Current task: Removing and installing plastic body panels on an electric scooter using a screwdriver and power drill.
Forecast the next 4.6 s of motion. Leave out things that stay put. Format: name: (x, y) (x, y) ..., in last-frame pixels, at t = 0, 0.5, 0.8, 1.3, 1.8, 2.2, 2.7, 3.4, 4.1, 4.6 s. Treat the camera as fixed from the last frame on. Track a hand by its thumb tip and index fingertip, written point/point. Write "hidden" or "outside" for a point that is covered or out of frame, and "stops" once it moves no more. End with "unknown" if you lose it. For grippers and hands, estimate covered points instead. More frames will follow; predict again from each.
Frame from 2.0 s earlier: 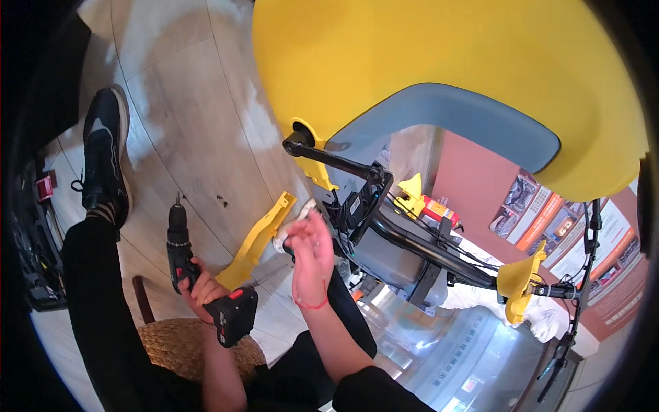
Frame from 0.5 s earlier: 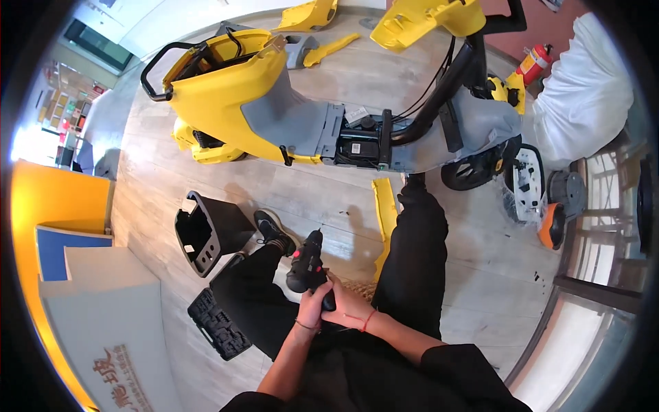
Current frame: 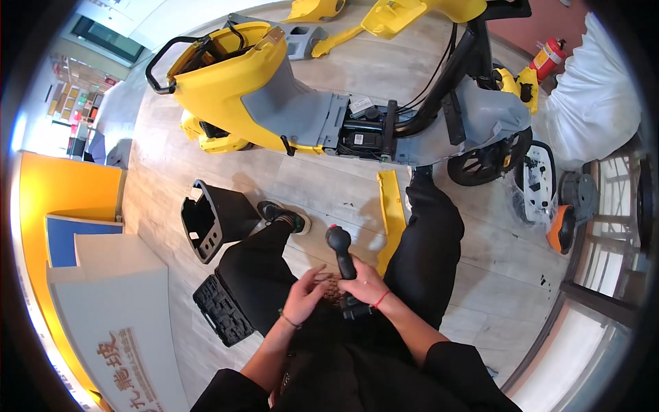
black cordless power drill: (344, 262) (341, 244) (355, 233) (355, 231) (340, 232) stops
red-handled screwdriver: hidden hidden hidden (426, 263) (426, 263) (426, 263) (426, 263) (406, 265) (352, 210) (338, 163)
left hand: (326, 285)/(326, 267) (249, 276)/(239, 259) (244, 263)/(237, 251) (228, 261)/(226, 254) (219, 264)/(220, 260) (226, 250)/(223, 246) (224, 256)/(220, 250) (232, 235)/(230, 227) (244, 234)/(244, 230) (222, 246)/(224, 248)
right hand: (338, 284)/(342, 261) (343, 256)/(349, 231) (355, 255)/(359, 234) (347, 250)/(355, 236) (330, 256)/(345, 238) (341, 260)/(348, 243) (434, 271)/(437, 272) (408, 259)/(416, 260) (355, 223)/(357, 206) (346, 174)/(350, 174)

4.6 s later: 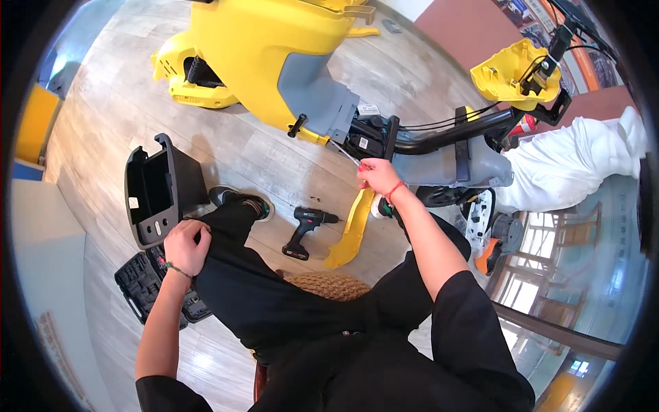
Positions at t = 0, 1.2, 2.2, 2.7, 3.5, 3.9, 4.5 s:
red-handled screwdriver: (357, 164) (353, 178) (355, 181) (345, 155) (340, 177) (332, 181) (330, 184)
left hand: (204, 230)/(204, 233) (210, 222)/(211, 223) (208, 221)/(210, 223) (212, 221)/(214, 223) stops
right hand: (358, 176)/(362, 176) (348, 189)/(352, 194) (354, 197)/(357, 188) (339, 162)/(340, 164) (335, 186)/(336, 193) (325, 194)/(333, 186) (327, 191)/(333, 199)

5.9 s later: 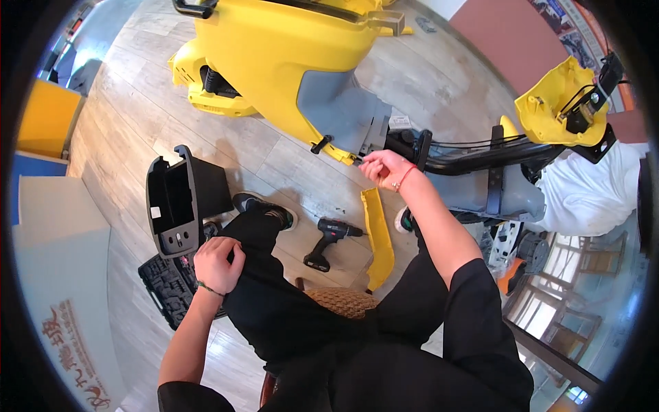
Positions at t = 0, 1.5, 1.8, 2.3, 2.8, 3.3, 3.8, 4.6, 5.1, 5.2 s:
red-handled screwdriver: (360, 160) (338, 197) (338, 178) (360, 175) (354, 172) (321, 192) (339, 188) (359, 217) (388, 238) (380, 231)
left hand: (236, 248)/(236, 249) (249, 243)/(247, 243) (250, 242)/(246, 244) (246, 244)/(241, 246) (250, 246)/(246, 247) (247, 254)/(244, 255) (247, 251)/(246, 250) (282, 226)/(281, 222) (404, 166)/(401, 163) (395, 174)/(393, 172)
right hand: (364, 157)/(366, 163) (335, 213)/(332, 219) (340, 189)/(338, 194) (364, 188)/(365, 191) (355, 180)/(357, 186) (312, 201)/(320, 196) (336, 187)/(340, 196) (351, 226)/(357, 237) (388, 248)/(393, 250) (381, 241)/(385, 239)

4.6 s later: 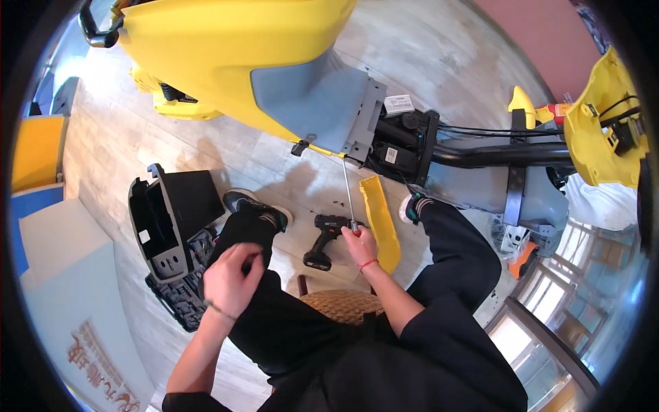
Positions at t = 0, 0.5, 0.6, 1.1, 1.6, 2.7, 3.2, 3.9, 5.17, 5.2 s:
red-handled screwdriver: (352, 216) (385, 242) (376, 237) (373, 219) (347, 212) (323, 169) (325, 168) (353, 160) (373, 177) (373, 177)
left hand: (258, 260)/(256, 254) (401, 161)/(397, 155) (391, 167)/(389, 164) (360, 150)/(362, 144) (365, 150)/(368, 147) (382, 158)/(383, 154) (410, 176)/(406, 169) (363, 168)/(360, 166) (327, 144)/(318, 143) (326, 143)/(318, 142)
right hand: (344, 228)/(351, 238) (385, 256)/(391, 254) (377, 249)/(381, 244) (371, 230)/(375, 220) (341, 217)/(344, 207) (320, 173)/(316, 177) (311, 174)/(322, 182) (347, 172)/(349, 176) (371, 190)/(381, 193) (370, 190)/(381, 193)

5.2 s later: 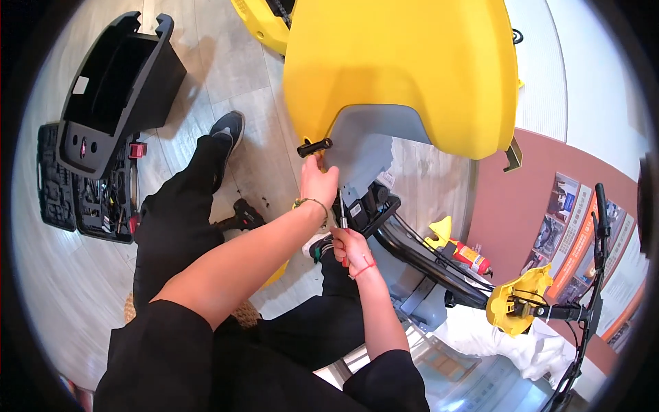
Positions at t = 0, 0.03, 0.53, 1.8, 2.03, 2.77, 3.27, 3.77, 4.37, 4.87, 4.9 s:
red-handled screwdriver: (343, 221) (344, 222) (359, 276) (284, 156) (247, 86) (279, 90) (308, 160) (294, 92) (315, 177) (315, 180) (313, 174)
left hand: (333, 168)/(320, 157) (333, 167)/(321, 156) (331, 174)/(327, 167) (343, 187)/(343, 177) (343, 187)/(344, 177) (352, 196)/(352, 180) unknown
right hand: (334, 229)/(340, 237) (333, 229)/(340, 237) (354, 285)/(356, 291) (308, 113)/(282, 115) (277, 55)/(261, 57) (328, 78)/(319, 77) (316, 128)/(315, 134) (309, 75)/(297, 79) (315, 152)/(319, 151) (319, 153)/(319, 154) (316, 146)/(316, 148)

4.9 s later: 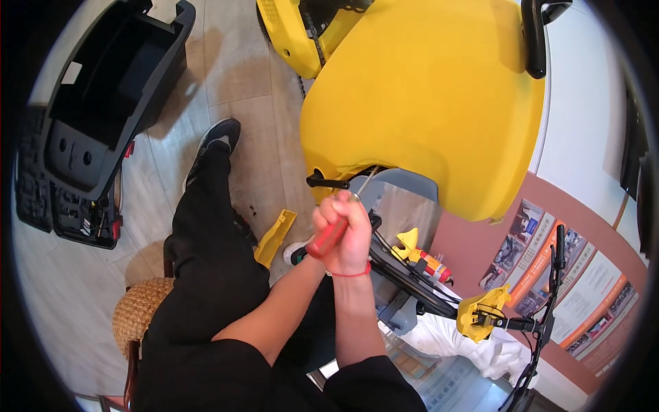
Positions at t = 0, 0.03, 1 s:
red-handled screwdriver: (337, 222) (335, 217) (258, 143)
right hand: (342, 199)/(341, 199) (340, 192)/(339, 193) (267, 111)/(229, 110)

